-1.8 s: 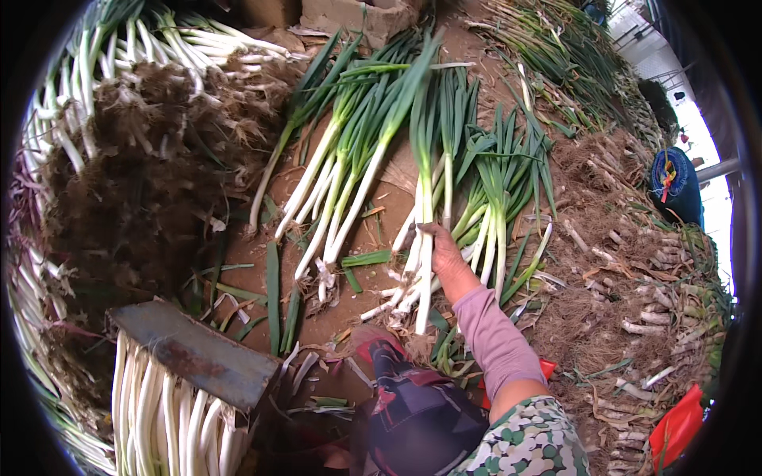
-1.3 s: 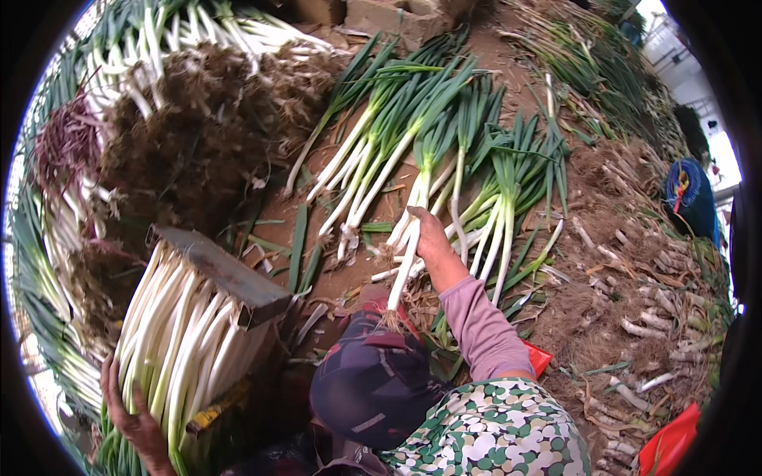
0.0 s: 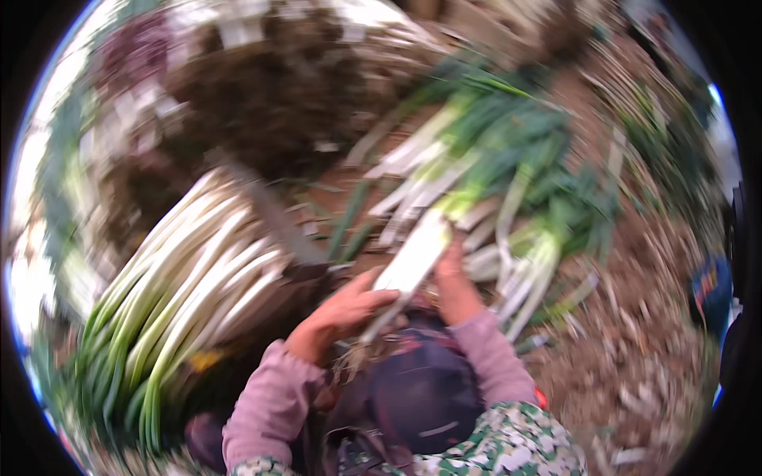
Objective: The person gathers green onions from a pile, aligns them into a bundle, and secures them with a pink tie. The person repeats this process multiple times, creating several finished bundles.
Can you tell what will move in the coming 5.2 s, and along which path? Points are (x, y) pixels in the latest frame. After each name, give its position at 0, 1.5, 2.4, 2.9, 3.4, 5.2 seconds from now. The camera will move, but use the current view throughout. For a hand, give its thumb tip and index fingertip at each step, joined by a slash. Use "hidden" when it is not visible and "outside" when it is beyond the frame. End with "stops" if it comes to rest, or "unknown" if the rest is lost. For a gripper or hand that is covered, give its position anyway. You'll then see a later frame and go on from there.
handful of green onions: (438, 221) (144, 357) (159, 353) (158, 368) (176, 367) (134, 390)
left hand: (401, 292)/(405, 274) (155, 385)/(136, 374) (172, 393)/(137, 366) (159, 387)/(142, 371) (174, 386)/(167, 368) (154, 420)/(146, 408)
right hand: (447, 216)/(431, 215) (210, 306)/(188, 298) (234, 293)/(216, 281) (230, 301)/(213, 289) (246, 303)/(225, 297) (157, 375)/(131, 351)

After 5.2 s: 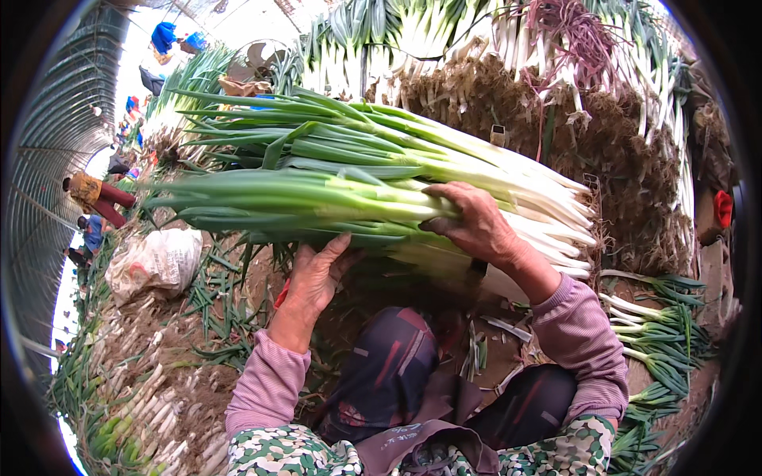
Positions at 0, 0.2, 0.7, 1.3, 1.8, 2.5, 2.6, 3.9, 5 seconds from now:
handful of green onions: (375, 202) (398, 125) (394, 183) (430, 207) (430, 198) hidden hidden hidden hidden
long green onion: hidden hidden hidden hidden hidden (652, 357) (643, 353) (628, 378) (628, 376)
left hand: (346, 237)/(338, 217) (341, 227)/(334, 212) (341, 228)/(348, 230) (382, 276)/(385, 268) (401, 238)/(419, 184) (399, 216)/(402, 175) (396, 187)/(386, 153) (438, 183)/(437, 171) (455, 187)/(450, 164)
right hand: (427, 228)/(428, 186) (447, 179)/(458, 145) (479, 220)/(478, 194) (498, 258)/(498, 221) (500, 257)/(507, 217) (616, 325)/(616, 321) (606, 332)/(609, 330) (618, 359)/(619, 368) (636, 318)/(634, 322)

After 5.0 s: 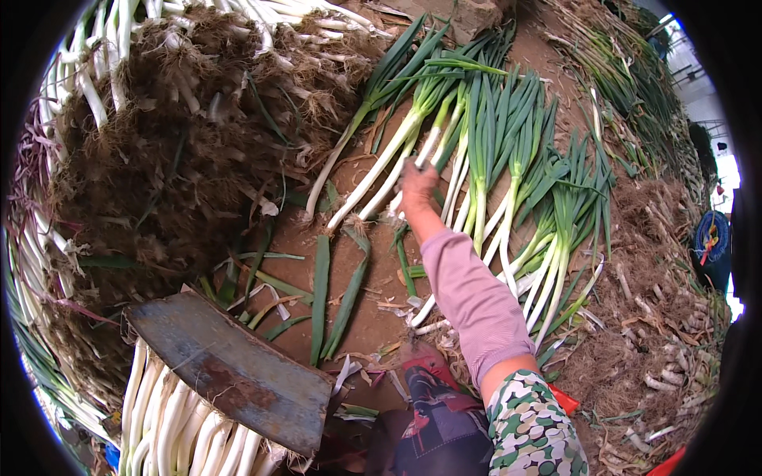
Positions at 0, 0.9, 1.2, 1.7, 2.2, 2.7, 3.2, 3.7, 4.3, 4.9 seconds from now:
pair of green onions: (437, 129) (474, 184) (448, 161) (426, 159) (467, 196) (547, 327) (535, 368) hidden outside outside
left hand: outside outside outside outside outside (537, 339)/(535, 336) (530, 260)/(524, 253) unknown
right hand: (404, 160)/(408, 164) (470, 233)/(461, 235) (445, 241)/(439, 238) (381, 245)/(388, 243) (426, 284)/(423, 264) (561, 427)/(548, 423) (564, 467)/(553, 457) outside (200, 405)/(166, 405) (174, 440)/(147, 395)

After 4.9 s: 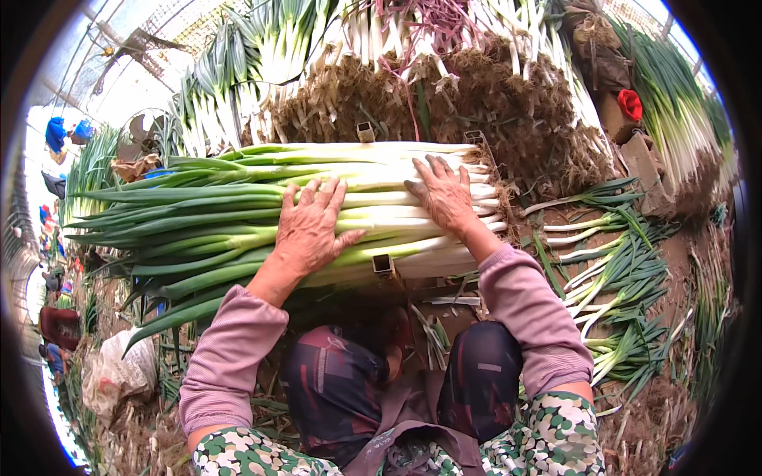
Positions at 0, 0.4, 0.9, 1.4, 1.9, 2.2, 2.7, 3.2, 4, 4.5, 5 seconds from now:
left hand: (364, 236)/(342, 184) (351, 271)/(346, 199) (342, 264)/(352, 214) (218, 276)/(220, 244) (191, 257)/(193, 220) (201, 253)/(196, 208) (187, 268)/(199, 209) (210, 251)/(209, 208) (332, 164)/(316, 119) (352, 184)/(344, 160) (354, 187)/(349, 159)
right hand: (407, 186)/(419, 160) (417, 195)/(423, 167) (424, 190)/(435, 163) stops

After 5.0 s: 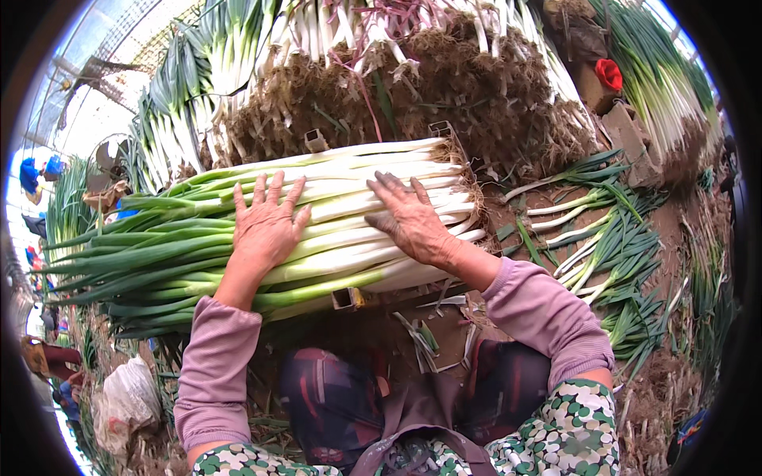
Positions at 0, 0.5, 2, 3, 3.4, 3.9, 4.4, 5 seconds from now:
pink plastic tie: (373, 117) (373, 117) (373, 117) (373, 117) (359, 100) (383, 115) (400, 139) (403, 141)
left hand: (306, 209)/(299, 176) (291, 230)/(278, 188) (241, 256)/(230, 218) (232, 265)/(228, 230) (380, 142)/(371, 146) (409, 168)/(402, 175) (407, 186)/(406, 172) (408, 189)/(406, 173)
right hand: (371, 219)/(379, 175) (419, 162)/(411, 134) (384, 195)/(387, 174) (381, 202)/(385, 186) (373, 187)/(380, 170) (422, 203)/(429, 211) (429, 204)/(429, 212) (514, 186)/(509, 183)

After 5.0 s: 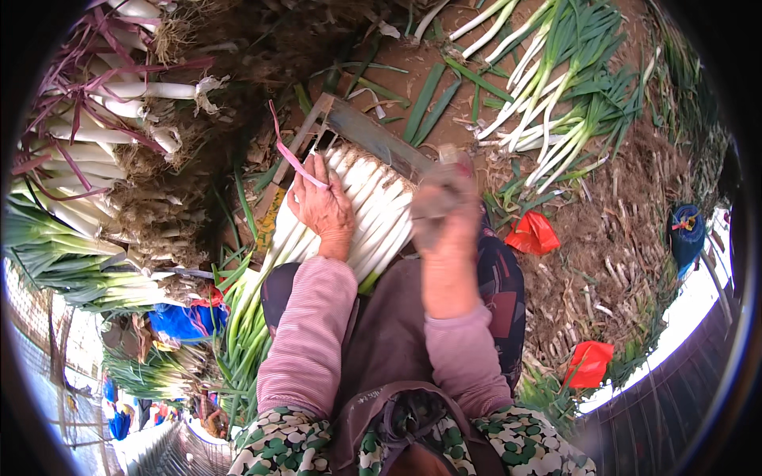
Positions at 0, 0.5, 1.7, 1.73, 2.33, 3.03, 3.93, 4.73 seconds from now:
pink plastic tie: (295, 164) (285, 163) (444, 219) (445, 220) (451, 223) (365, 195) (335, 208) (331, 179)
left hand: (335, 176)/(316, 154) (316, 167)/(296, 148) (315, 171)/(296, 150) (314, 172)/(296, 151) (281, 157)/(294, 152) (372, 199)/(372, 169) (318, 166)/(326, 176) (287, 127)/(294, 132)
right hand: (451, 179)/(443, 167) (415, 238)/(415, 235) (451, 203)/(447, 202) (456, 205)/(451, 203) (463, 234)/(451, 231) (327, 202)/(324, 189) (339, 201)/(329, 193) (335, 188)/(334, 200)

